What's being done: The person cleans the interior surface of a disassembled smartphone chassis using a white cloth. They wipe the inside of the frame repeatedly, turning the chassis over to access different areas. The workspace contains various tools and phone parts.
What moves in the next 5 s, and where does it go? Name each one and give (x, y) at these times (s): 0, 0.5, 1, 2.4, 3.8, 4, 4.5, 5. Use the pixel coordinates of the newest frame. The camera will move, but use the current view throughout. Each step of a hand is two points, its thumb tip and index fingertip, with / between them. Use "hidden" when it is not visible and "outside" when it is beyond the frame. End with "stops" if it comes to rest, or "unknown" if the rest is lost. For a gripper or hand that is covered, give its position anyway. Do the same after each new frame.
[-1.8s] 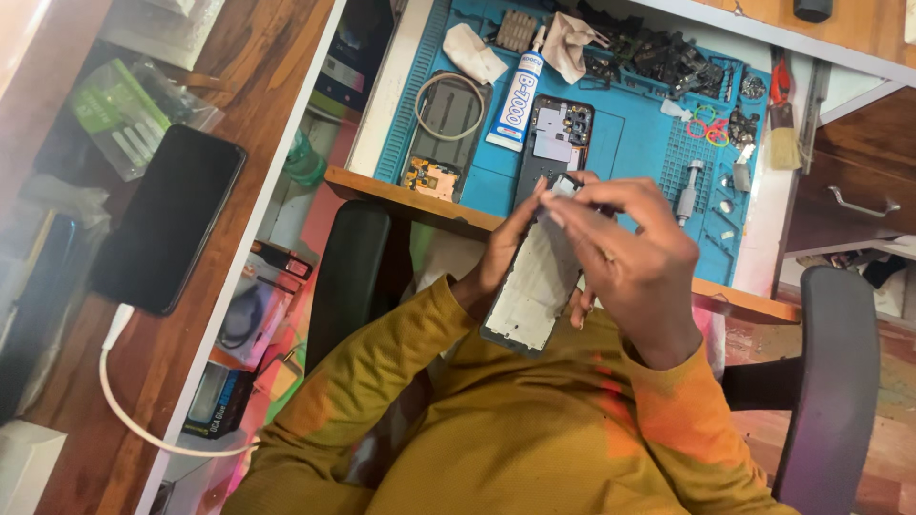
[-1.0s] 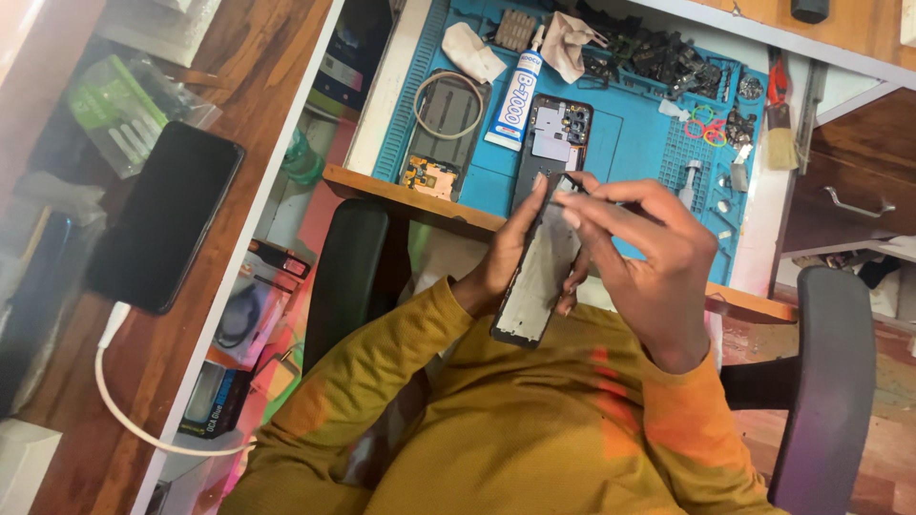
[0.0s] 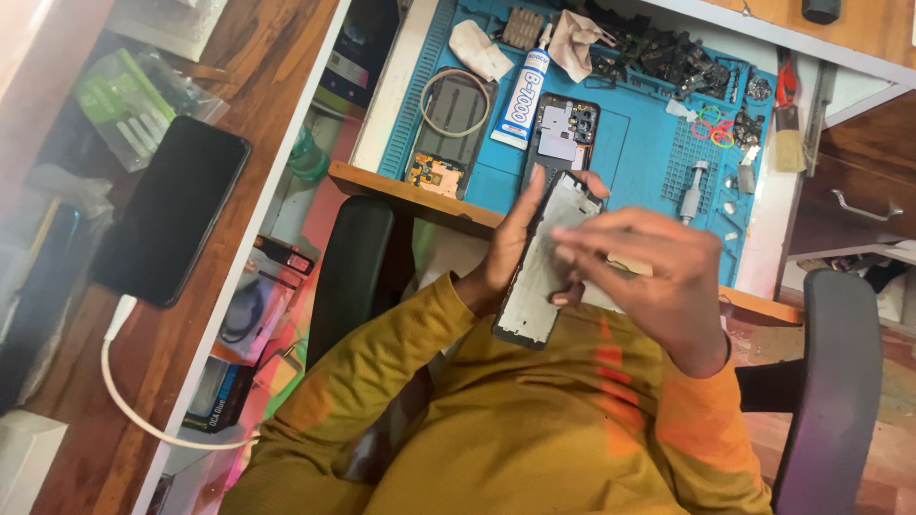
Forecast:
silver phone chassis frame: (547, 260) (543, 264) (544, 265) (541, 270) (547, 264) (553, 261) (554, 255) (579, 231)
small black scraper tool: hidden hidden (568, 235) (553, 249) (563, 224) (572, 214) (558, 238) (590, 200)
left hand: (530, 166)/(597, 193) (534, 163)/(599, 183) (532, 168)/(599, 184) (536, 169)/(599, 186) (536, 177)/(594, 192) (545, 168)/(600, 181) (547, 157)/(601, 175) (582, 133)/(631, 158)
right hand: (570, 248)/(563, 222) (551, 248)/(546, 227) (555, 237)/(555, 214) (546, 252)/(542, 230) (568, 235)/(571, 211) (579, 223)/(582, 200) (554, 242)/(550, 221) (593, 208)/(596, 185)

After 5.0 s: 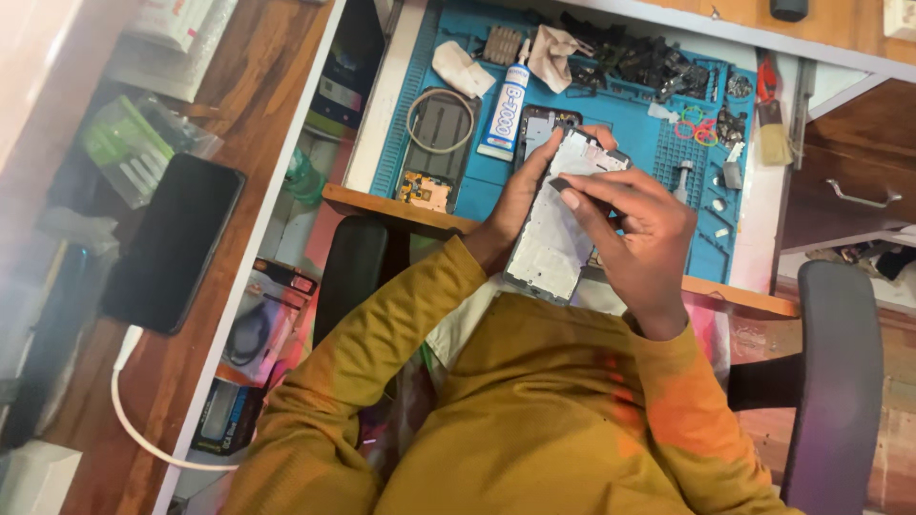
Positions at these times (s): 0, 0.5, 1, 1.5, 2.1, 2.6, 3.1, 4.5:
small black scraper tool: (565, 187) (557, 195) (558, 190) (553, 209) (564, 191) (564, 201) (541, 241) (545, 215)
left hand: (557, 126)/(604, 146) (556, 125)/(591, 144) (548, 127)/(584, 150) (549, 129)/(583, 154) (553, 131)/(585, 155) (560, 134)/(590, 157) (547, 127)/(576, 155) (549, 127)/(579, 155)
right hand: (569, 195)/(570, 173) (552, 202)/(552, 183) (559, 199)/(560, 180) (553, 216)/(554, 199) (564, 201)/(568, 180) (566, 209)/(568, 191) (545, 247)/(536, 226) (547, 224)/(546, 204)

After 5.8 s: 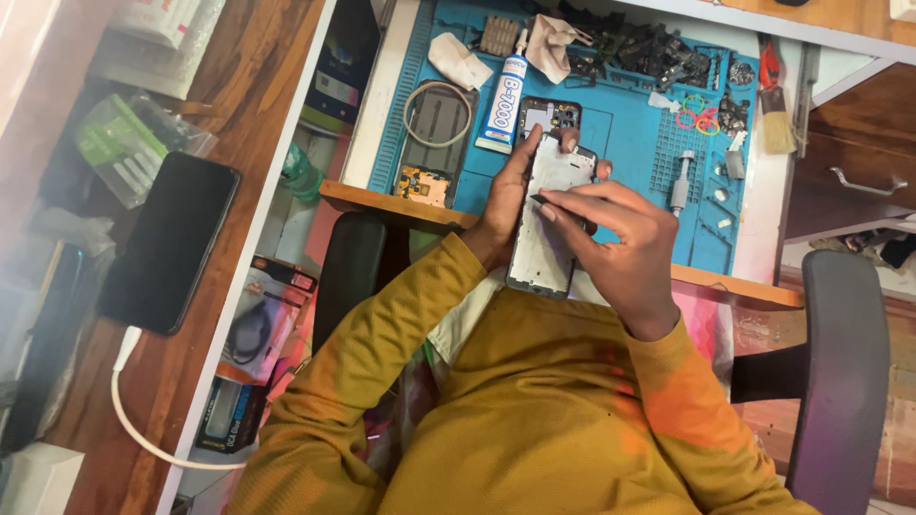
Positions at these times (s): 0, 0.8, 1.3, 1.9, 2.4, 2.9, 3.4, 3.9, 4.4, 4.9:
small black scraper tool: (545, 200) (534, 210) (538, 200) (539, 204) (522, 225) (540, 190) (549, 177) (537, 228) hidden hidden
left hand: (537, 121)/(566, 151) (531, 125)/(562, 150) (531, 119)/(563, 148) (532, 123)/(561, 153) (530, 125)/(559, 149) (535, 121)/(563, 147) (533, 122)/(566, 142) (534, 129)/(564, 156) (552, 135)/(582, 161) (547, 133)/(573, 163)
right hand: (551, 213)/(551, 189) (537, 221)/(535, 200) (538, 210)/(540, 190) (542, 214)/(541, 194) (525, 231)/(523, 213) (540, 202)/(544, 182) (559, 189)/(557, 166) (559, 226)/(536, 215) (577, 223)/(549, 208) (564, 238)/(534, 224)

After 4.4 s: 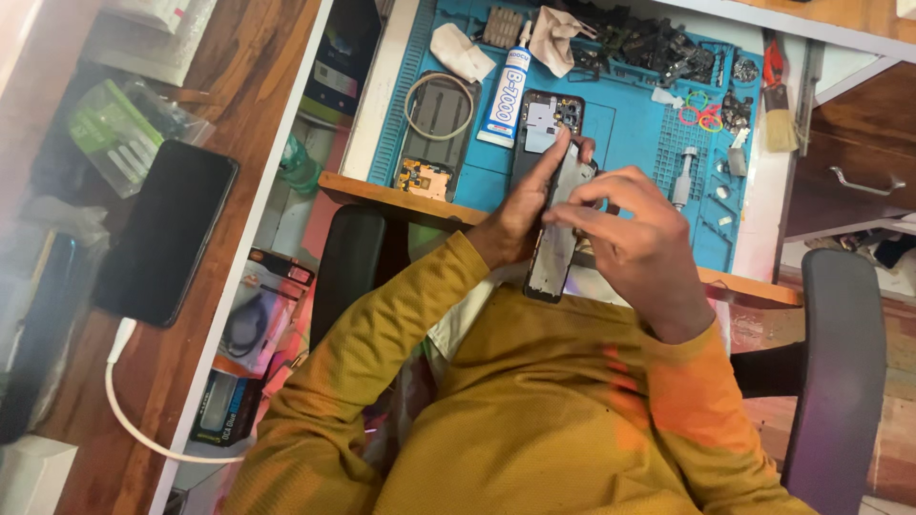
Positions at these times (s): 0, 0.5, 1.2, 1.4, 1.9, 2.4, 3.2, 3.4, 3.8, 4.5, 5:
silver phone chassis frame: (560, 222) (560, 218) (553, 221) (557, 225) (558, 226) (555, 218) (557, 219) (557, 221) (555, 224) (551, 223) (542, 213)
small black scraper tool: hidden hidden (565, 175) (551, 204) (584, 198) (536, 243) (561, 236) (568, 204) (537, 241) (528, 242) (516, 250)
left hand: (561, 132)/(591, 160) (556, 131)/(581, 162) (554, 129)/(592, 149) (559, 130)/(594, 150) (553, 132)/(592, 162) (541, 115)/(582, 141) (549, 125)/(581, 155) (543, 128)/(578, 155) (541, 128)/(573, 157) (535, 128)/(570, 154) (523, 120)/(558, 144)
right hand: (585, 222)/(558, 207) (572, 237)/(543, 223) (575, 189)/(568, 166) (572, 209)/(553, 190) (591, 206)/(592, 182) (538, 248)/(539, 232) (567, 238)/(558, 218) (569, 212)/(577, 189) (534, 248)/(536, 229) (527, 249)/(527, 232) (517, 257)/(515, 239)

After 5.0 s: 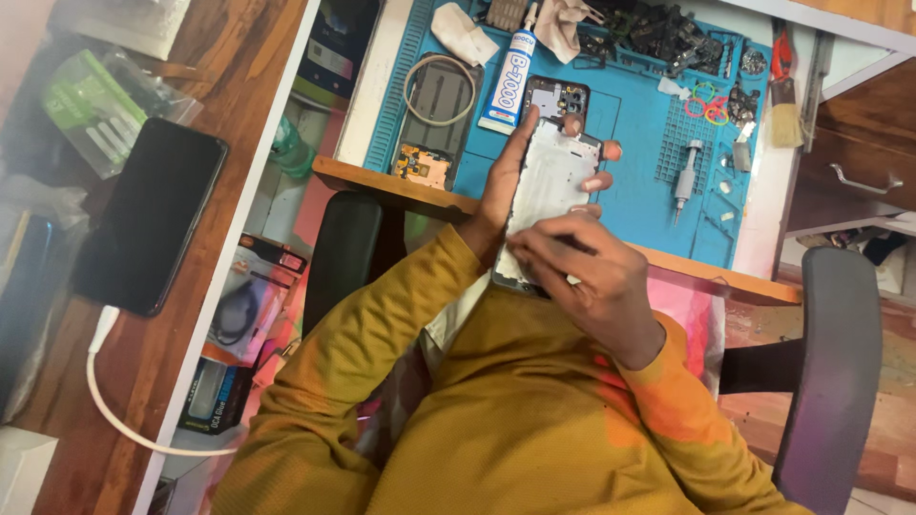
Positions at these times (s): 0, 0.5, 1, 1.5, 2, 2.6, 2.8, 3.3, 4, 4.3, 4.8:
small black scraper tool: (521, 248) (535, 228) (538, 224) (540, 219) (536, 223) (532, 228) (522, 252) (522, 239) (520, 239) (544, 206) (520, 250)
right hand: (521, 255)/(520, 235) (534, 235)/(535, 214) (538, 235)/(540, 213) (540, 227)/(545, 206) (538, 231)/(541, 209) (534, 238)/(535, 215) (523, 258)/(522, 238) (524, 250)/(523, 230) (519, 250)/(519, 232) (545, 213)/(549, 192) (526, 261)/(520, 242)

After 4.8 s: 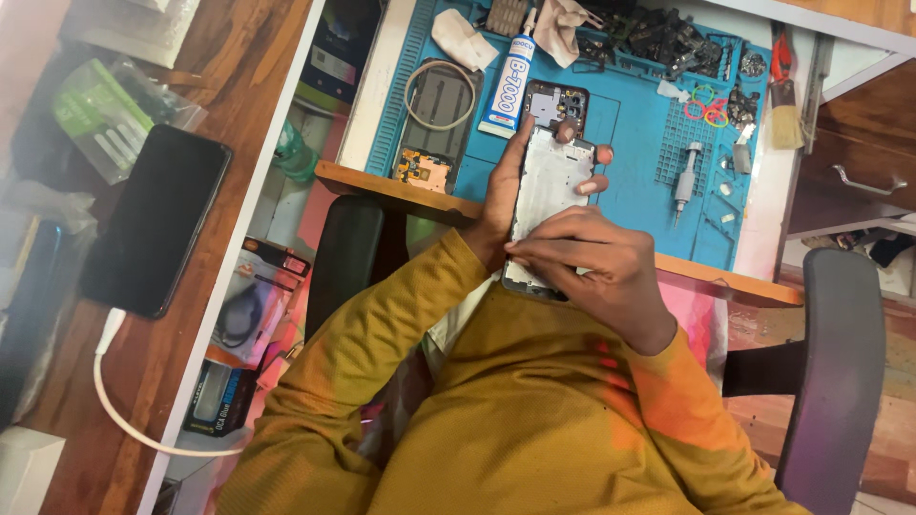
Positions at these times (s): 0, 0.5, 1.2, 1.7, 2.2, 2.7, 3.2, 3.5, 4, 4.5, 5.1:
silver phone chassis frame: (550, 212) (547, 213) (548, 213) (546, 211) (547, 212) (548, 211) (548, 210) (569, 215) (635, 206) (629, 215) (619, 216)
small black scraper tool: (518, 253) (516, 265) (536, 256) (520, 244) (527, 234) (529, 228) (523, 240) (592, 254) (660, 245) (650, 260) (654, 279)
left hand: (529, 117)/(562, 143) (529, 114)/(563, 142) (530, 112)/(564, 145) (529, 109)/(563, 140) (528, 112)/(564, 141) (529, 109)/(562, 140) (527, 113)/(560, 142) (538, 127)/(579, 152) (624, 125)/(664, 142) (628, 118)/(678, 140) (617, 121)/(667, 146)
right hand: (525, 264)/(518, 245) (525, 269)/(515, 253) (541, 258)/(532, 240) (523, 254)/(520, 235) (526, 243)/(529, 220) (530, 238)/(533, 215) (521, 252)/(521, 230) (554, 242)/(560, 222) (631, 238)/(636, 219) (623, 251)/(625, 228) (614, 277)/(611, 255)

